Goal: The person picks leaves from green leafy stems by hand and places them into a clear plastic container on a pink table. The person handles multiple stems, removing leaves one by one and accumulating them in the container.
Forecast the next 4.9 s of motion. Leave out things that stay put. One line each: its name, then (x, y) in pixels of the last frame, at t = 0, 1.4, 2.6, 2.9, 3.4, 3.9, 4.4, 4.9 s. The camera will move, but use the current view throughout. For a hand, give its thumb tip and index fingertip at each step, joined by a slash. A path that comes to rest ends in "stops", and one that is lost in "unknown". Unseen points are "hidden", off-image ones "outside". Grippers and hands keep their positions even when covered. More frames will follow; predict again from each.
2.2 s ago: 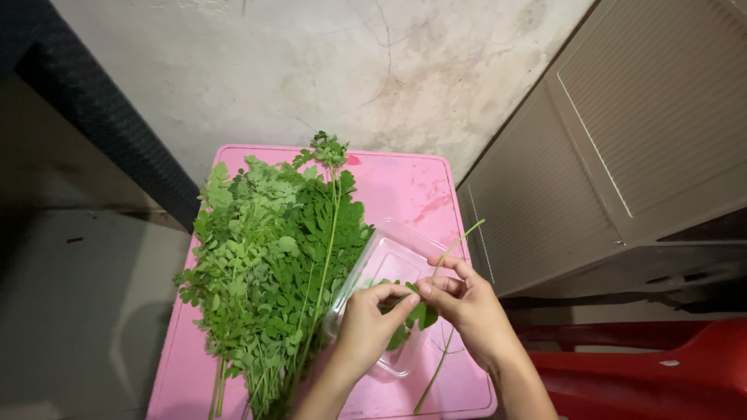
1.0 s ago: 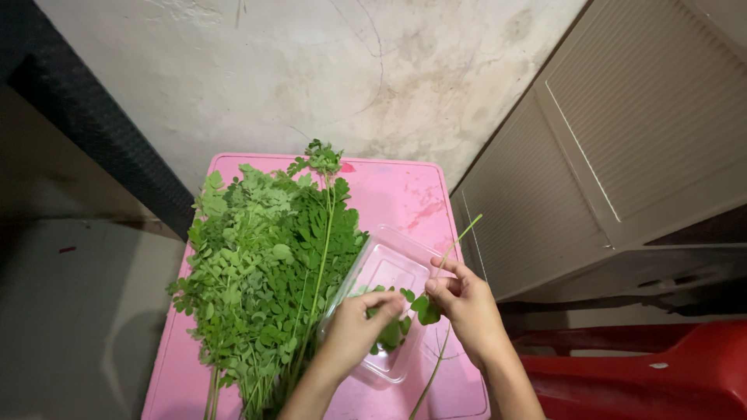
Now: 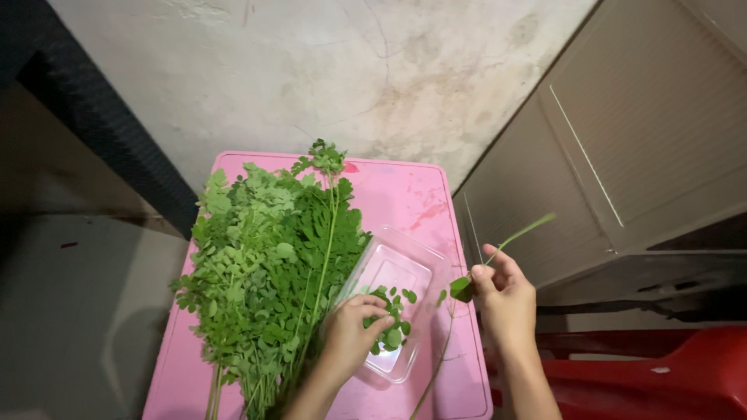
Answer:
thin, nearly bare green stem: (490, 258) (453, 257) (469, 299) (489, 346) (477, 363) (451, 401) stops
long forked leafy stalk: (327, 257) (327, 257) (327, 257) (327, 257) (324, 252) (317, 246) (368, 227) (320, 203)
left hand: (394, 324)/(389, 318) (421, 312)/(415, 304) (380, 319)/(360, 283) (352, 298)/(342, 278) (321, 301)/(319, 295) (321, 287)/(318, 267) (355, 308)/(358, 283) (330, 281)/(340, 253)
right hand: (473, 270)/(482, 250) (427, 279)/(436, 264) (464, 336)/(475, 315) (514, 346)/(503, 341) (452, 321)/(441, 295) (427, 309)/(423, 285) (400, 280)/(392, 262) (352, 315)/(343, 317)

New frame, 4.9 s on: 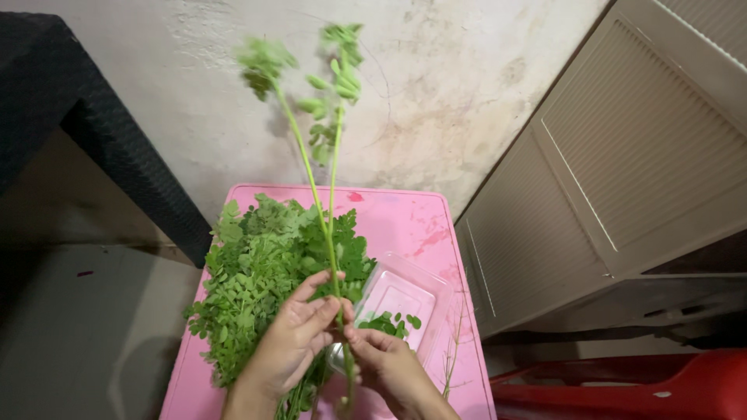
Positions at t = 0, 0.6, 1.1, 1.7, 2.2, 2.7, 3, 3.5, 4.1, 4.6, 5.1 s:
long forked leafy stalk: (328, 233) (310, 193) (299, 286) stops
small sprig with oval leaves: hidden (454, 294) (423, 281) (402, 303) (401, 305) (389, 308) (402, 303) (400, 300) (398, 290) (411, 275) (394, 301)
left hand: (334, 304)/(344, 279) (333, 287)/(350, 294) (342, 306)/(333, 292) (402, 338)/(398, 315) (391, 332)/(396, 326) (397, 333)/(399, 332) (380, 328)/(386, 321) (397, 333)/(401, 342) (394, 345)/(388, 324) (394, 351)/(391, 339) (386, 324)/(394, 318)
right hand: (354, 338)/(346, 340) (434, 306)/(428, 310) (404, 337)/(399, 337) (410, 353)/(402, 351) (420, 332)/(411, 341) (413, 335)/(406, 343) (422, 329)/(418, 345) (422, 328)/(414, 339) (415, 322)/(407, 328) (426, 316)/(418, 324) (420, 328)/(413, 343)

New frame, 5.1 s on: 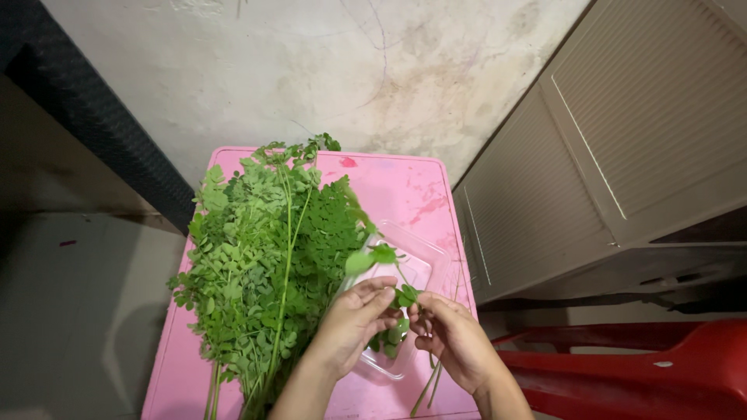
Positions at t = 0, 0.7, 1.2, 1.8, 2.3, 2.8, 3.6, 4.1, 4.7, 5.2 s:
small sprig with oval leaves: (397, 268) (364, 280) (399, 249) (371, 268) (374, 264) (395, 257) (391, 271) (411, 262) (425, 250) (421, 256)
left hand: (388, 293)/(397, 285) (380, 291)/(382, 282) (373, 295)/(375, 286) (407, 306)/(400, 298) (411, 304)/(398, 286) (396, 302)/(383, 280) (401, 302)/(398, 294) (387, 292)/(386, 274) (388, 295)/(383, 272) (395, 297)/(389, 275)
right hand: (425, 296)/(417, 312) (416, 301)/(406, 305) (442, 281)/(434, 283) (418, 290)/(412, 297) (420, 289)/(414, 292) (429, 285)/(426, 286) (405, 298)/(394, 300) (422, 287)/(414, 292) (428, 280)/(422, 278) (426, 279)/(423, 277)

